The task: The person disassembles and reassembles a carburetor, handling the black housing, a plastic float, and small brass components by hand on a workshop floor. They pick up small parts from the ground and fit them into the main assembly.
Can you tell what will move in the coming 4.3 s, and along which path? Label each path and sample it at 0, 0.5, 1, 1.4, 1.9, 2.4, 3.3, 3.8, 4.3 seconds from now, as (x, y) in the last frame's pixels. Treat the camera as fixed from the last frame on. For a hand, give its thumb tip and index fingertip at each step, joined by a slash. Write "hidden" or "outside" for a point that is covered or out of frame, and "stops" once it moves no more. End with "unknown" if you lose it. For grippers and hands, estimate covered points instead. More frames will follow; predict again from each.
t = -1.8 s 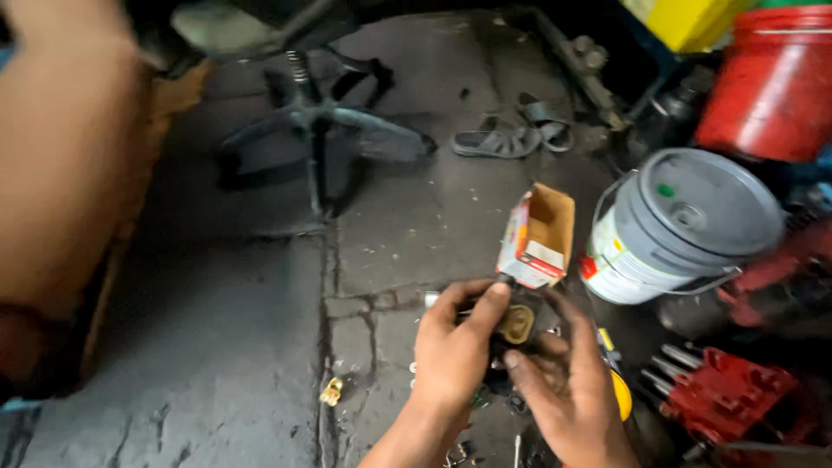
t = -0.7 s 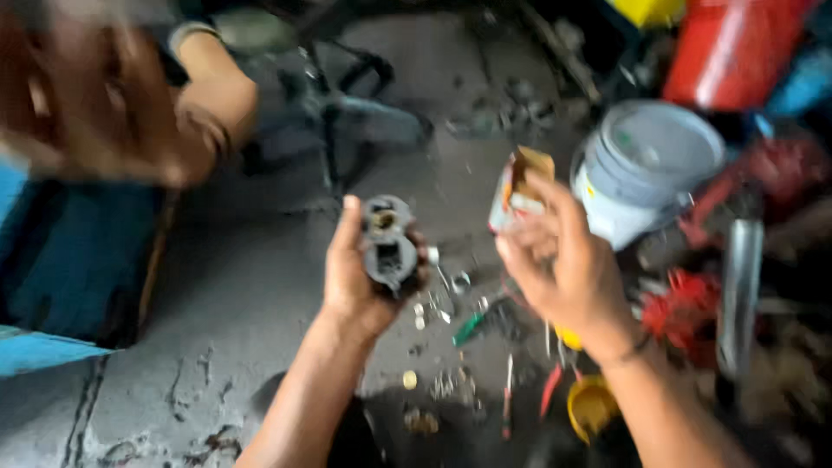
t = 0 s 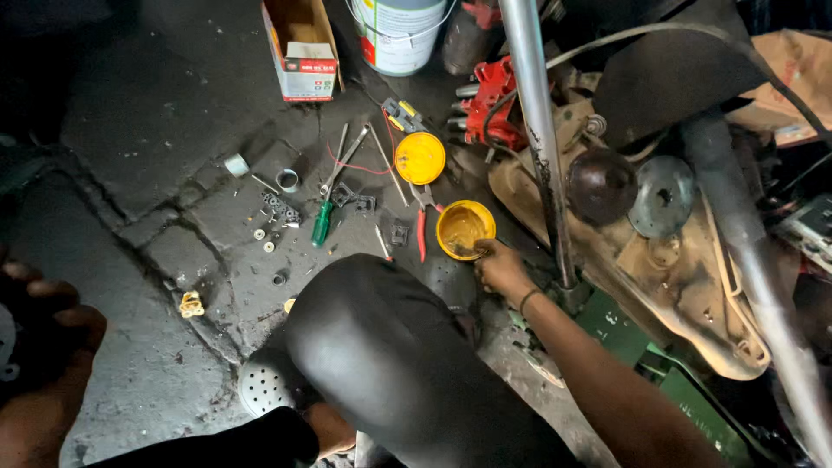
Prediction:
black plastic housing: (13, 344) (6, 306) (20, 296) (93, 284) (171, 235) (164, 230) (164, 235) (183, 227) (189, 232)
left hand: outside outside/(15, 266) outside/(19, 257) outside/(48, 234) (52, 184)/(142, 188) (48, 182)/(134, 188) (42, 190)/(125, 189) (85, 184)/(156, 191) (102, 193)/(157, 198)
right hand: (478, 264)/(472, 244) (468, 206)/(460, 234) (476, 196)/(455, 231) (536, 147)/(479, 179) (184, 155)/(167, 225) (175, 199)/(174, 225) (154, 304)/(135, 228) (194, 290)/(167, 217) (215, 204)/(207, 220)

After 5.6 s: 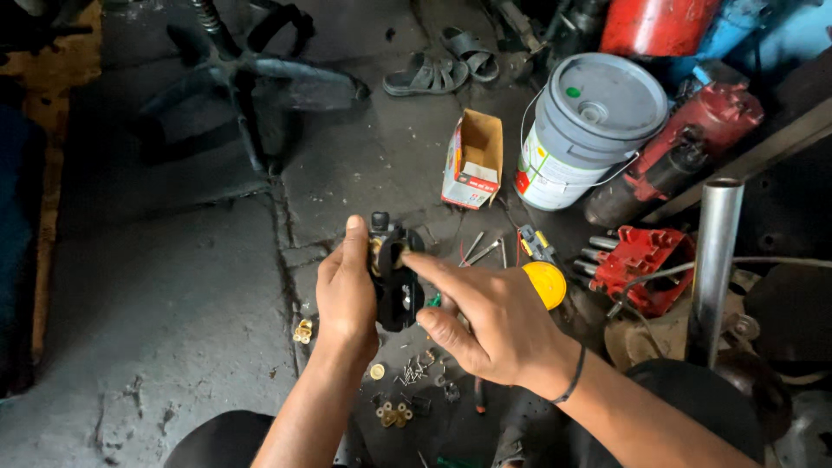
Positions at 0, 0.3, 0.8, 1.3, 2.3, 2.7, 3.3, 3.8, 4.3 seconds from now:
black plastic housing: (394, 273) (392, 278) (390, 267) (383, 264) (400, 262) (401, 252) (374, 265) (371, 273) (377, 270)
left hand: (352, 222)/(389, 245) (351, 223)/(387, 243) (345, 215)/(385, 236) (336, 209)/(376, 227) (374, 229)/(391, 242) (368, 219)/(386, 215) (342, 211)/(396, 218) (341, 209)/(401, 216) (340, 206)/(396, 228)
right hand: (418, 314)/(409, 254) (427, 309)/(413, 257) (408, 316)/(393, 249) (405, 314)/(398, 259) (459, 286)/(419, 277) (508, 230)/(434, 245) (481, 276)/(461, 244) (460, 309)/(449, 286) (454, 285)/(451, 254)

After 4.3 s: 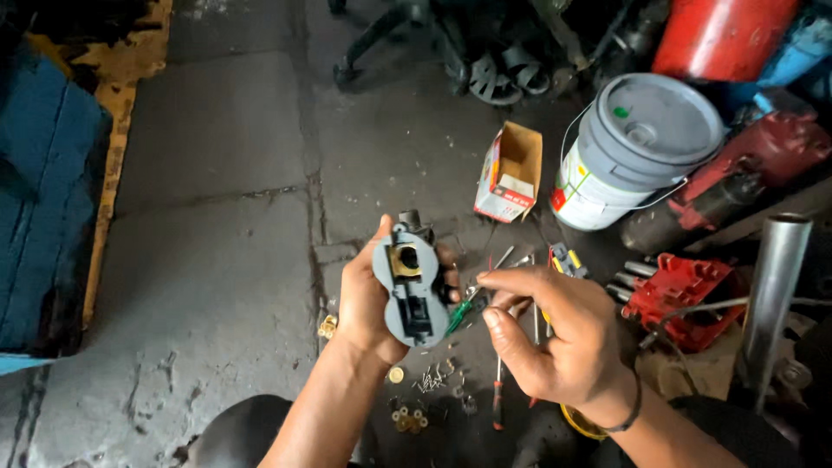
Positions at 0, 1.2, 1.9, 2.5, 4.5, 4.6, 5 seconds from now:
black plastic housing: (412, 283) (446, 269) (457, 249) (443, 223) hidden (320, 281) (294, 295)
left hand: (383, 216)/(435, 244) (385, 225)/(413, 241) (408, 233)/(430, 232) (393, 239)/(413, 219) unknown
right hand: (492, 310)/(492, 278) (448, 322)/(494, 228) (497, 280)/(482, 226) (498, 266)/(532, 198) (500, 274)/(510, 258) (501, 280)/(503, 264) (492, 286)/(490, 260)

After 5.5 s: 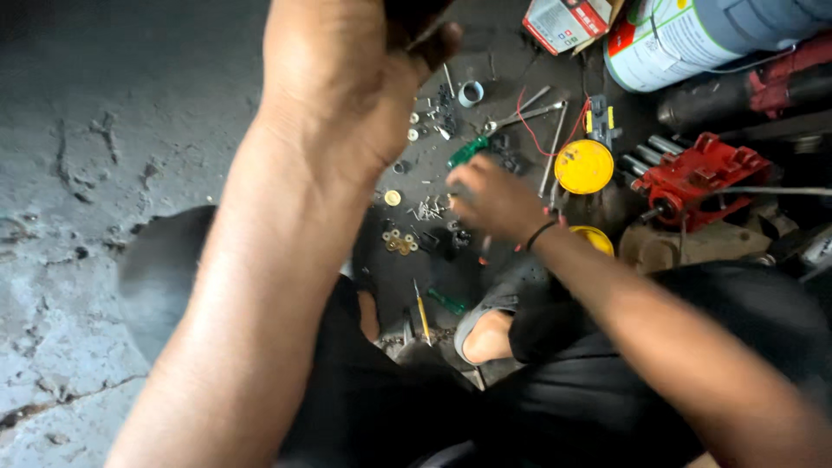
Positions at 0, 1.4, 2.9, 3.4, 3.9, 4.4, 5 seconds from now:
black plastic housing: (413, 18) outside (534, 9) (536, 41) (572, 21) (578, 2) (572, 24)
beige plastic piece with two white rings: (393, 239) hidden (709, 13) outside outside outside (657, 17)
left hand: outside outside outside (522, 26)/(535, 45) (571, 46)/(561, 15) (577, 41)/(561, 21) (572, 27)/(559, 37)
right hand: (453, 205)/(452, 180) (407, 240)/(406, 235) (661, 55)/(633, 46) (647, 67)/(650, 45) (640, 54)/(675, 43) (600, 76)/(644, 55) (607, 82)/(653, 16)

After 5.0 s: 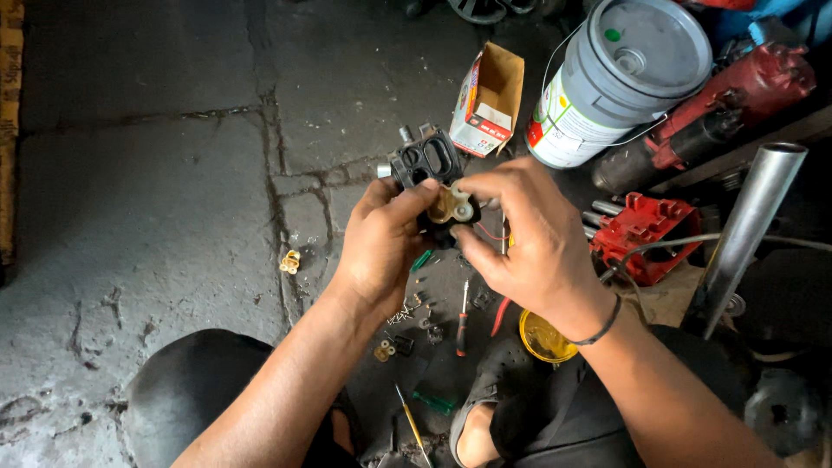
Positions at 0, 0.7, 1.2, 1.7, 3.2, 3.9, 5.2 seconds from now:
black plastic housing: (429, 175) (418, 201) (311, 187) (324, 181) (409, 161) (318, 139) (323, 157)
beige plastic piece with two white rings: (450, 205) (427, 227) (465, 179) (454, 197) (443, 188) (542, 242) (612, 306)
left hand: (425, 182)/(426, 183) (393, 169)/(418, 187) (270, 150)/(312, 166) (289, 150)/(328, 170) (402, 176)/(397, 164) (297, 151)/(321, 147) (295, 151)/(319, 149)
right hand: (462, 226)/(469, 183) (441, 253)/(449, 206) (471, 212)/(477, 166) (463, 208)/(457, 179) (460, 193)/(461, 162) (559, 214)/(537, 228) (628, 291)/(593, 262)

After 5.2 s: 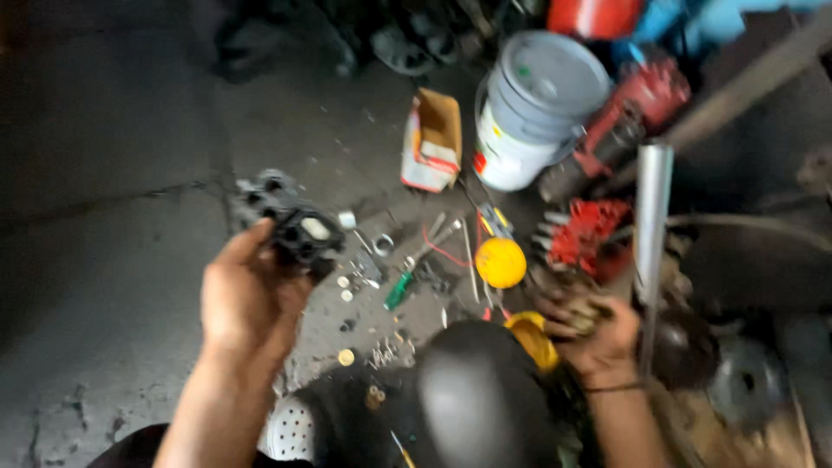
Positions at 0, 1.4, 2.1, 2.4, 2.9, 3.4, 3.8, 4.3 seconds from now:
black plastic housing: (289, 224) (339, 220) (332, 222) (338, 225) (339, 232) stops
beige plastic piece with two white rings: (585, 313) (422, 261) (421, 260) (422, 263) (417, 269) (412, 276) (410, 275) hidden
left hand: (261, 223)/(284, 217) (308, 215)/(327, 213) (301, 213)/(322, 215) (308, 210)/(327, 216) (305, 211)/(332, 220) (308, 210)/(338, 229) (307, 207)/(339, 233) (304, 202)/(333, 233)
right hand: (596, 297)/(561, 275) (407, 289)/(365, 229) (403, 281)/(359, 232) (404, 280)/(358, 230) (407, 270)/(353, 231) (406, 270)/(345, 233) (403, 269)/(346, 231) (399, 278)/(339, 235)

